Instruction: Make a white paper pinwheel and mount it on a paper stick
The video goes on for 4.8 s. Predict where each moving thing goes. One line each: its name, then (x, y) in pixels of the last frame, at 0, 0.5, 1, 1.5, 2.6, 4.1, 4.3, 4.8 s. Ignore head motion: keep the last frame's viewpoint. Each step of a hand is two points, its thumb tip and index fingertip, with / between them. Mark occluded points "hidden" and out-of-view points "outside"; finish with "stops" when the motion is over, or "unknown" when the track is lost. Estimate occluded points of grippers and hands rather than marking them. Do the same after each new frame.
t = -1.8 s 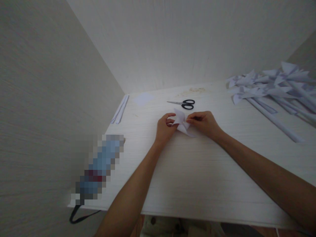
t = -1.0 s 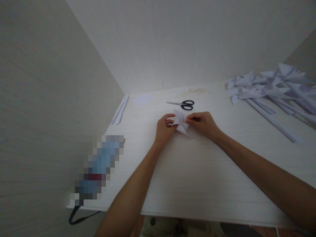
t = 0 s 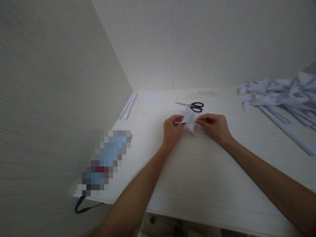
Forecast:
left hand: (186, 122)/(185, 118) (186, 122)/(184, 121) (187, 119)/(183, 118) (188, 119)/(184, 118) (187, 119)/(189, 116) (189, 124)/(192, 124) stops
right hand: (195, 121)/(196, 122) (196, 123)/(195, 125) (195, 128)/(193, 131) (195, 126)/(195, 133) (197, 119)/(197, 120) (196, 121)/(195, 124) stops

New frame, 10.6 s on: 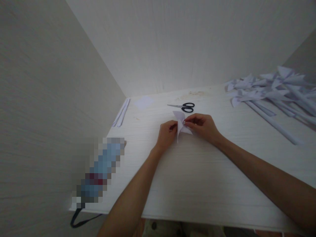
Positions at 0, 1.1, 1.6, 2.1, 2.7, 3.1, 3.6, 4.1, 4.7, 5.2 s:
right hand: (185, 124)/(184, 123) (186, 122)/(186, 122) (185, 124)/(185, 125) (187, 122)/(186, 122) (186, 123)/(186, 123) (189, 120)/(187, 111) (190, 125)/(186, 116) (188, 125)/(186, 118) (188, 125)/(187, 119) (190, 126)/(189, 118)

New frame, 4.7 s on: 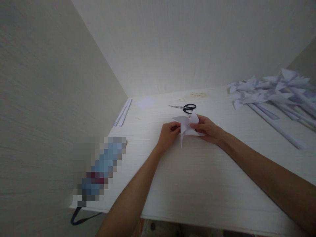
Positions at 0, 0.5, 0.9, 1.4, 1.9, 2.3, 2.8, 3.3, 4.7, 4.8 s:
white paper pinwheel head: (188, 126) (188, 126) (192, 123) (190, 121) (190, 120) (197, 114) (194, 123) (189, 126) (192, 122) (192, 123)
rolled white paper stick: (126, 112) (126, 112) (126, 112) (127, 106) (127, 101) (175, 135) (172, 140) (171, 145) (165, 155) (164, 155)
left hand: (183, 128)/(185, 129) (183, 125)/(183, 125) (174, 116)/(175, 117) unknown
right hand: (189, 127)/(188, 121) (190, 127)/(190, 120) (193, 124)/(191, 117) (191, 121)/(190, 116) (192, 120)/(191, 115) (199, 117)/(198, 112) (194, 124)/(191, 117) (190, 126)/(188, 120) (193, 123)/(191, 117) (192, 123)/(191, 118)

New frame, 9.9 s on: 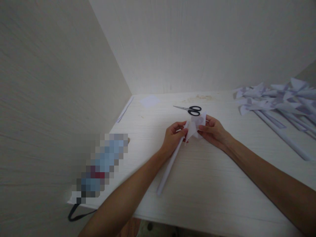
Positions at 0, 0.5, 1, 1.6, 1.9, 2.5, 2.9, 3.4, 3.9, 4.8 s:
right hand: (198, 127)/(196, 119) (197, 127)/(196, 119) (196, 127)/(204, 110) (194, 125)/(194, 125) (194, 126)/(193, 125) (196, 130)/(196, 133) (196, 130)/(196, 134) (196, 130)/(196, 134) (195, 130)/(197, 134) (192, 129)/(192, 127)

